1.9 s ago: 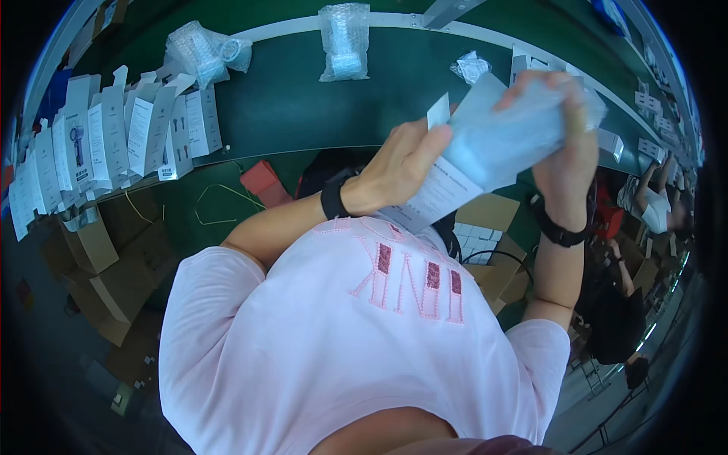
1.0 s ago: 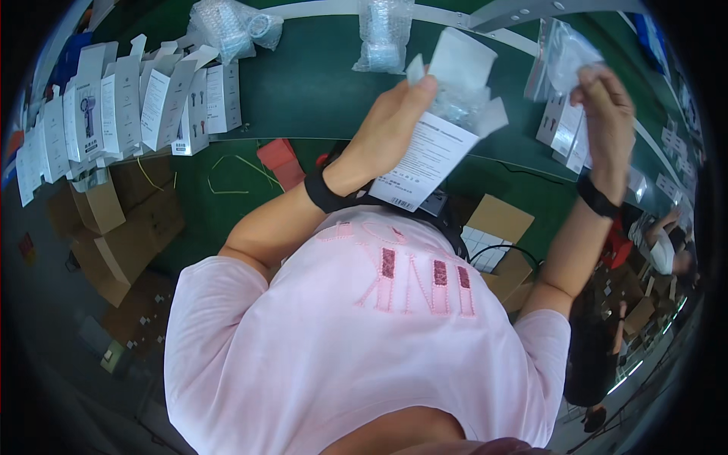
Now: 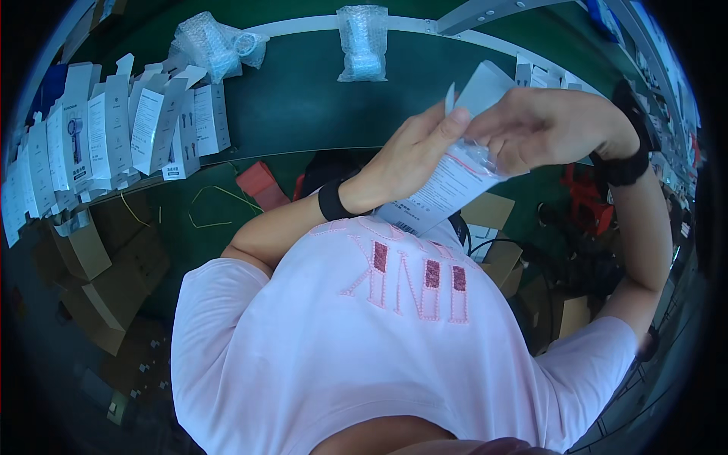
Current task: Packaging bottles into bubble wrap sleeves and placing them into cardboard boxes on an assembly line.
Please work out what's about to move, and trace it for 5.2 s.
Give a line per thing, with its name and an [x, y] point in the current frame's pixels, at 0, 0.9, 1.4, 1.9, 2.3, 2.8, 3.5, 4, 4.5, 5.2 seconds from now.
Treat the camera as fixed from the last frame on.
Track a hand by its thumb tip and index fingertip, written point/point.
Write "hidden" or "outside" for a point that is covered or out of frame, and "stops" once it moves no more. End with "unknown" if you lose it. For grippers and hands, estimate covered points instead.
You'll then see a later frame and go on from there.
white cardboard product box: [446, 182] [474, 179] [475, 192] [504, 202] [625, 142] [589, 107] [607, 112] stops
white cardboard product box: [523, 73] [523, 73] [523, 73] [523, 73] [531, 100] [512, 109] [438, 116] [314, 158] [277, 123] [254, 103]
bubble-wrapped light blue item: [363, 44] [363, 44] [363, 44] [363, 44] [363, 44] [363, 44] [363, 44] [367, 49] outside [180, 25]
left hand: [459, 111]/[467, 131] [469, 191]/[486, 127] [499, 185]/[501, 133] [541, 193]/[545, 168] [542, 97]/[506, 80] [511, 113]/[485, 78] [421, 82]/[444, 101] [318, 143]/[335, 134] [234, 76]/[302, 50] [247, 41]/[325, 17]
right hand: [496, 155]/[488, 146] [536, 150]/[500, 104] [531, 185]/[519, 152] [541, 201]/[551, 169] [632, 150]/[650, 152] [598, 107]/[611, 110] [521, 58]/[518, 36] [344, 37]/[375, 17] [327, 9]/outside [218, 96]/outside

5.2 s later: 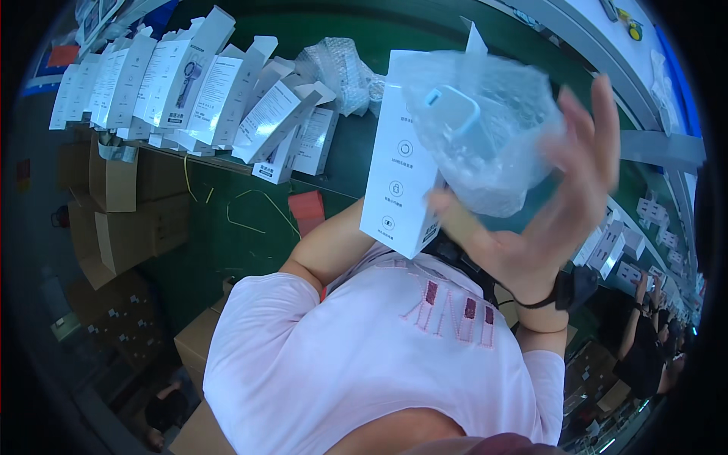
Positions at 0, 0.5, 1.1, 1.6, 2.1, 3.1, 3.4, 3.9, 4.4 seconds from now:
white cardboard product box: [404, 165] [477, 230] [476, 233] [430, 199] [489, 233] [489, 258] [501, 269] [631, 299] [619, 272]
bubble-wrapped light blue item: [483, 127] [640, 160] [501, 206] [451, 159] hidden hidden hidden hidden hidden
small clear accessory bag: hidden hidden hidden [498, 189] [515, 178] hidden hidden hidden hidden
left hand: [428, 115]/[485, 127] [487, 209]/[504, 177] [488, 196]/[491, 202] [430, 158]/[429, 146] [514, 200]/[510, 169] [500, 246]/[507, 207] [516, 251]/[524, 226] [612, 248]/[609, 198] [628, 191]/[637, 166]

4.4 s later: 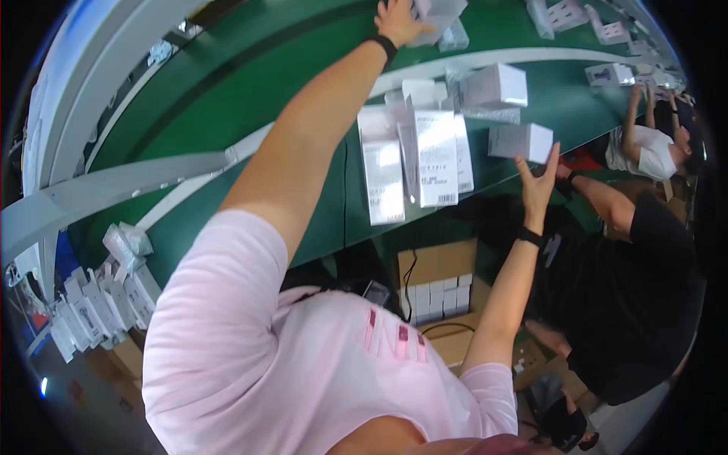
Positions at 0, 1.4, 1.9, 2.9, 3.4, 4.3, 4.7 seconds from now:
white cardboard product box: [521, 142] [484, 158] [484, 158] [484, 158] [484, 158] [484, 158] hidden
white cardboard product box: [436, 16] [186, 271] [146, 291] [203, 250] [229, 233] [192, 322] [174, 313]
bubble-wrapped light blue item: [122, 247] [122, 247] [123, 241] [122, 293] [179, 231] [147, 321] [140, 296]
left hand: [432, 28]/outside [197, 243]/[204, 236] [149, 240]/[130, 244] [148, 328]/[141, 290] [198, 210]/[197, 208] [148, 292]/[165, 279] [124, 291]/[142, 277]
right hand: [519, 155]/[555, 142] [211, 206]/[203, 177] [137, 280]/[125, 257] [104, 286]/[105, 235] [171, 183]/[182, 165] [164, 313]/[164, 305] [249, 197]/[252, 179]

